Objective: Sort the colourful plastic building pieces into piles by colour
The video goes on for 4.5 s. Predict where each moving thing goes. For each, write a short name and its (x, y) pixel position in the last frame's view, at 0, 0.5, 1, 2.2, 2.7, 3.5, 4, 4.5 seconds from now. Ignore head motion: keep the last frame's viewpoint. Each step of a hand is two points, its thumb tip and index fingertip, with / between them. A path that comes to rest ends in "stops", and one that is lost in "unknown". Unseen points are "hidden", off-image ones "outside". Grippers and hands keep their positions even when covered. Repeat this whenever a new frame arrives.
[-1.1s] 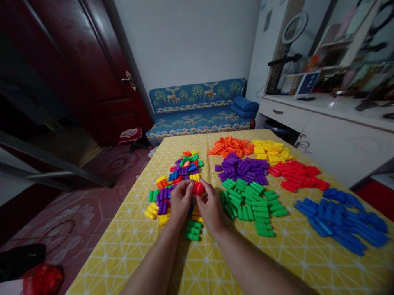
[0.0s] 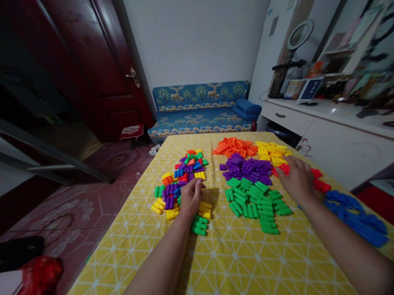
pair of yellow building pieces: (205, 211) (204, 210) (208, 195) (273, 151) hidden hidden hidden hidden
yellow three-peg building piece: (201, 175) (201, 175) (201, 175) (201, 175) (201, 175) (200, 174) (200, 173) (206, 184)
left hand: (201, 181)/(205, 183) (197, 179)/(202, 181) (200, 181)/(203, 180) (199, 179)/(203, 179) (198, 179)/(203, 182) (203, 179)/(206, 175) (204, 176)/(199, 168) (207, 182)/(204, 180)
right hand: (274, 168)/(277, 160) (203, 222)/(203, 209) (213, 193)/(209, 188) (271, 139)/(271, 143) (249, 158)/(253, 151) (211, 185)/(215, 177) (211, 184)/(213, 176) (209, 191)/(206, 181)

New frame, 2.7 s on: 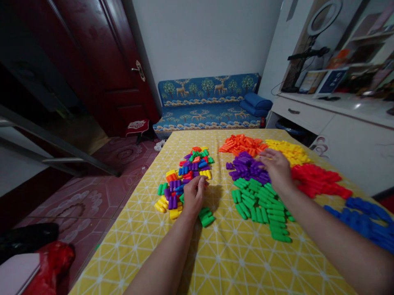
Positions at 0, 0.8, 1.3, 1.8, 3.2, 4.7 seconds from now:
yellow three-peg building piece: (206, 175) (206, 173) (206, 172) (212, 184) (285, 148) hidden
left hand: (204, 179)/(209, 182) (208, 179)/(211, 174) (210, 176)/(205, 167) (213, 182)/(210, 180) (207, 182)/(211, 180) unknown
right hand: (260, 158)/(264, 151) (217, 186)/(221, 177) (217, 184)/(220, 176) (215, 192)/(212, 181) (274, 150)/(279, 145) (214, 183)/(216, 176)

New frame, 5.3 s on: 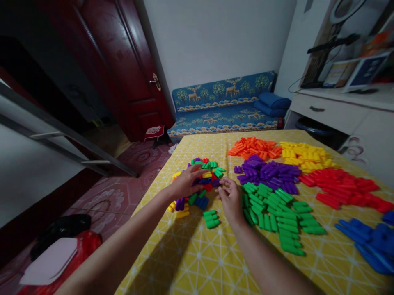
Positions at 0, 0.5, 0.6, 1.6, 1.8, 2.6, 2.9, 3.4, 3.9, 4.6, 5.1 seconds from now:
red plastic building piece: hidden hidden hidden hidden (208, 173) (222, 181) (220, 181) (216, 187) (348, 193) hidden hidden
orange three-peg building piece: hidden (207, 170) (207, 170) hidden hidden (208, 178) (208, 175) (209, 177) (212, 182) (217, 180) (226, 178)
left hand: (201, 185)/(208, 172) (199, 182)/(200, 170) (199, 181)/(201, 171) (214, 180)/(214, 173) (213, 180)/(213, 170) (206, 166)/(212, 169) (211, 174)/(212, 167) (219, 177)/(215, 174) (217, 175)/(215, 174) (220, 182)/(216, 167) (217, 176)/(219, 170)
right hand: (219, 187)/(222, 180) (219, 189)/(223, 176) (217, 190)/(220, 176) (220, 188)/(218, 181) (219, 187)/(219, 180) (221, 182)/(221, 181) (220, 183)/(221, 177) (220, 184)/(219, 182) (351, 193)/(349, 191) (228, 193)/(219, 177) (228, 183)/(224, 173)

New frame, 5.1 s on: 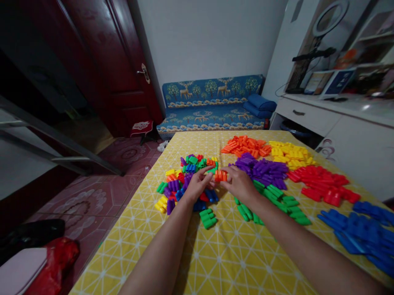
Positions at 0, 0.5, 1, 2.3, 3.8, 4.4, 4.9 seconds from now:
orange three-peg building piece: (221, 175) (234, 147) hidden hidden hidden hidden hidden
green plastic building piece: (214, 168) (214, 168) (211, 170) (234, 177) hidden hidden hidden
blue plastic building piece: (212, 196) (212, 196) (212, 196) (212, 196) (219, 182) (249, 183) (334, 212)
left hand: (214, 173)/(215, 167) (204, 166)/(211, 167) (200, 165)/(205, 164) (208, 179)/(212, 170) (219, 181)/(218, 177) (218, 178)/(219, 177) (217, 177)/(218, 176)
right hand: (224, 179)/(219, 170) (230, 153)/(232, 144) (210, 174)/(211, 160) (237, 168)/(231, 167) (217, 188)/(218, 177) (248, 189)/(249, 178) (326, 211)/(333, 207)

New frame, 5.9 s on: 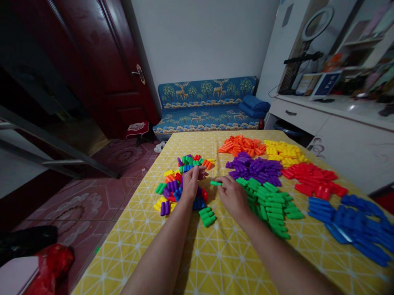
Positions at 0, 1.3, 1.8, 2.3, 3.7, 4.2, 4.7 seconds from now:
green three-peg building piece: (207, 216) (248, 199) hidden hidden hidden hidden hidden
yellow two-peg building piece: (212, 161) (212, 161) (212, 161) hidden (212, 185) (276, 151) (282, 150)
orange plastic building piece: (208, 165) (208, 165) (208, 165) hidden (200, 176) (203, 175) (207, 177)
left hand: (197, 165)/(206, 168) (197, 165)/(206, 169) (202, 163)/(206, 167) (212, 167)/(219, 165) (204, 173)/(204, 170) (206, 177)/(204, 170) (205, 179)/(208, 170)
right hand: (222, 186)/(215, 182) (244, 196)/(240, 195) (214, 192)/(208, 189) (213, 193)/(207, 191) (213, 188)/(212, 182) (276, 144)/(279, 145) (279, 145)/(282, 142)

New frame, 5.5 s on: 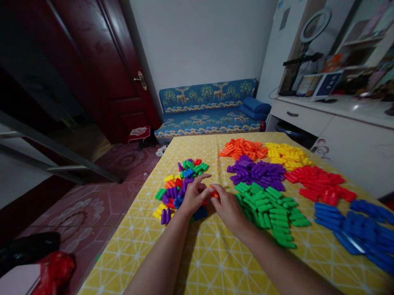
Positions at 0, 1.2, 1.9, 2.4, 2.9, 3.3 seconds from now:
red two-peg building piece: hidden (206, 201) (214, 187) (213, 184) hidden hidden
left hand: (213, 187)/(211, 177) (197, 176)/(200, 173) (212, 186)/(213, 185) (199, 177)/(203, 176) (201, 184)/(205, 176) (204, 177)/(208, 165)
right hand: (214, 197)/(209, 186) (204, 200)/(204, 199) (212, 188)/(212, 188) (211, 181)/(213, 181) (213, 190)/(214, 184) (213, 190)/(211, 185)

